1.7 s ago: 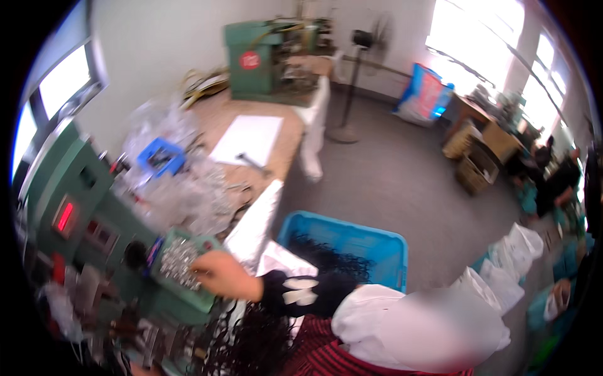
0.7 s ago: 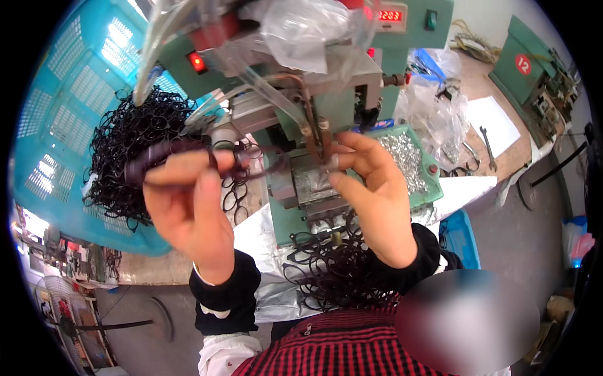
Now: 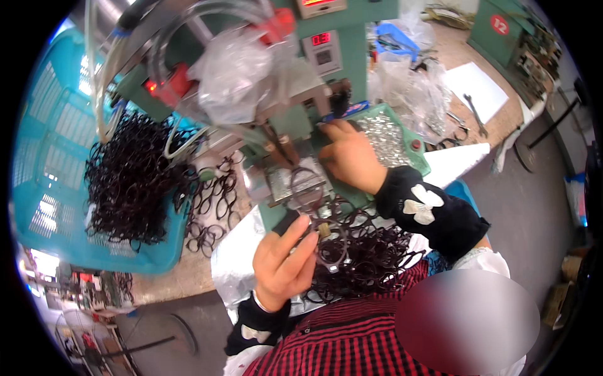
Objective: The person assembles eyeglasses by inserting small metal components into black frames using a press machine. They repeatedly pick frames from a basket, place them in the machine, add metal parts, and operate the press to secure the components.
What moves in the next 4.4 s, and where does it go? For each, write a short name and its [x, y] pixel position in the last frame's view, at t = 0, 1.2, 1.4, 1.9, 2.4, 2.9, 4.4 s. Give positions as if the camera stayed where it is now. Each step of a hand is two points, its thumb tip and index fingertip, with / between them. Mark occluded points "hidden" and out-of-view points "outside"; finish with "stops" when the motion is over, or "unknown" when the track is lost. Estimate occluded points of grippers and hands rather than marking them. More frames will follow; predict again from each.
black eyeglass frame: hidden [219, 204] [229, 219] [329, 259] [337, 207] [341, 204] hidden
left hand: [306, 246]/[307, 237] [221, 193]/[220, 194] [217, 208]/[223, 205] [286, 227]/[308, 230] [309, 207]/[333, 218] [180, 217]/[180, 215] [237, 247]/[231, 247]
right hand: [330, 161]/[323, 158] [318, 163]/[321, 150] [308, 163]/[314, 138] [335, 161]/[328, 139] [378, 143]/[378, 139] [376, 131]/[374, 125] [301, 172]/[303, 131]

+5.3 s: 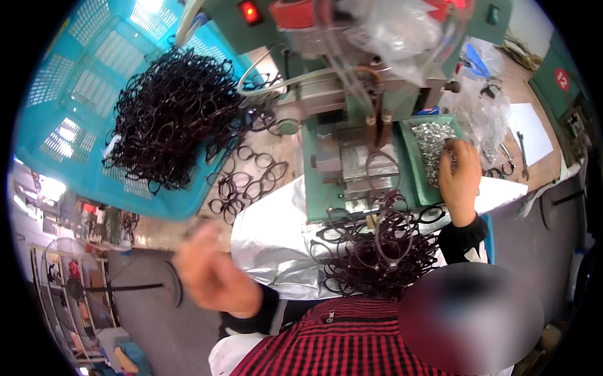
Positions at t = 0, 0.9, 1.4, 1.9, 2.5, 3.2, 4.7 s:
black eyeglass frame: hidden [251, 163] [226, 173] [374, 204] [385, 202] [387, 201] hidden
black eyeglass frame: hidden hidden hidden hidden hidden [253, 173] [385, 204]
left hand: [236, 250]/[233, 238] [257, 144]/[256, 147] [217, 186]/[212, 180] [371, 213]/[378, 214] [355, 254]/[363, 239] [261, 156]/[257, 163] [375, 221]/[382, 215]
right hand: [445, 153]/[447, 150] [406, 153]/[406, 136] [375, 146]/[383, 116] [449, 147]/[452, 132] [380, 129]/[381, 126] [449, 176]/[449, 169] [426, 149]/[426, 140]

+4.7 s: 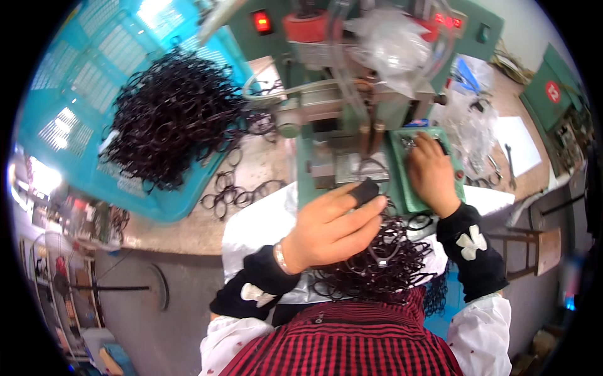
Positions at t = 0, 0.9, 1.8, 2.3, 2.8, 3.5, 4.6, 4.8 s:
black eyeglass frame: hidden [219, 183] [212, 154] [371, 208] [371, 210] [371, 210] hidden hidden
black eyeglass frame: hidden hidden hidden [266, 188] [266, 188] [266, 188] [366, 207] [379, 205]
pile of black eyeglass frames: [375, 263] [375, 263] [375, 263] [375, 263] [372, 258] [414, 251] hidden hidden
left hand: [367, 225]/[374, 219] [218, 181]/[212, 188] [219, 166]/[212, 166] [366, 218]/[373, 217] [339, 290]/[334, 263] [260, 185]/[259, 183] [352, 219]/[358, 215] [368, 222]/[372, 221]
right hand: [416, 162]/[417, 153] [447, 182]/[448, 176] [366, 156]/[378, 125] [442, 163]/[442, 150] [383, 157]/[375, 150] [435, 174]/[436, 168] [422, 156]/[431, 126] [452, 182]/[460, 166]

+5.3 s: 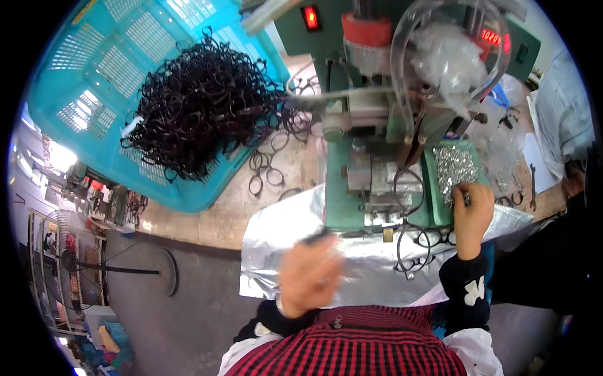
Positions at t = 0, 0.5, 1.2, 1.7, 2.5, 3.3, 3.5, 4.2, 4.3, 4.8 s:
black eyeglass frame: [268, 169] [269, 168] [297, 182] [383, 225] [407, 221] [407, 221] [407, 221] hidden hidden hidden
black eyeglass frame: hidden hidden hidden [264, 170] [264, 170] [281, 178] [280, 183] [319, 185] [291, 174] [403, 222]
left hand: [328, 260]/[327, 248] [270, 164]/[271, 161] [287, 174]/[300, 178] [372, 181]/[386, 200] [294, 234]/[304, 233] [273, 153]/[274, 159] [271, 166]/[276, 172] [311, 179]/[305, 167] [302, 180]/[292, 160] [383, 221]/[391, 220]
right hand: [462, 191]/[465, 188] [462, 187]/[464, 180] [413, 168]/[423, 148] [425, 187]/[431, 147] [463, 189]/[465, 183] [455, 170]/[458, 168] [457, 174]/[458, 170] [407, 167]/[416, 144] [405, 166]/[419, 138] [443, 175]/[456, 141]

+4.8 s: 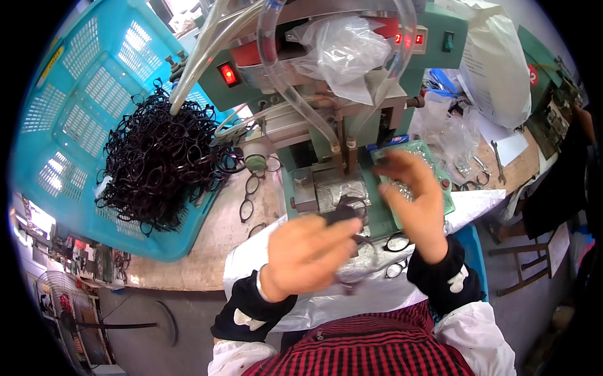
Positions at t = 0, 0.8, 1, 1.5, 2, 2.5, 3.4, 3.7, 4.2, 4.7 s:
black eyeglass frame: hidden hidden hidden [223, 195] [249, 219] [351, 279] hidden hidden hidden [365, 240]
left hand: [333, 243]/[337, 241] [202, 254]/[191, 248] [224, 222]/[221, 219] [220, 193]/[222, 198] [244, 214]/[256, 211] [337, 232]/[364, 245] [350, 242]/[342, 233] [387, 211]/[381, 202] [221, 199]/[221, 195] [220, 212]/[215, 200]
right hand: [390, 184]/[397, 149] [433, 179]/[435, 176] [416, 173]/[418, 166] [435, 199]/[436, 192] [359, 181]/[368, 152] [371, 203]/[372, 158] [382, 161]/[387, 158] [380, 156]/[384, 153] [401, 186]/[401, 179] [350, 184]/[359, 162]

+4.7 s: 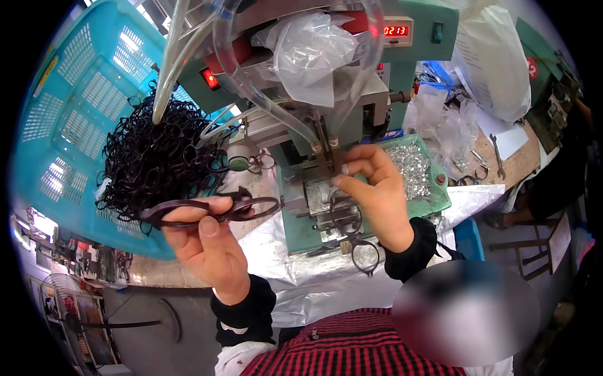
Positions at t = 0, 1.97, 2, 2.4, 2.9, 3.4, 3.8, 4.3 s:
black eyeglass frame: [212, 211] [352, 233] [352, 233] [352, 233] hidden hidden hidden hidden
black eyeglass frame: hidden [205, 198] [200, 198] [228, 212] [329, 226] [351, 231] [363, 230] [363, 230]
left hand: [209, 211]/[203, 200] [209, 202]/[211, 191] [198, 201]/[201, 189] [224, 218]/[224, 212] [321, 241]/[320, 236] [323, 261]/[332, 256] [203, 234]/[205, 229] [217, 213]/[218, 211]
right hand: [338, 180]/[347, 158] [415, 203]/[416, 194] [401, 197]/[402, 187] [346, 181]/[354, 153] [389, 181]/[389, 166] [388, 160]/[389, 154] [415, 161]/[413, 156] [431, 200]/[433, 194]

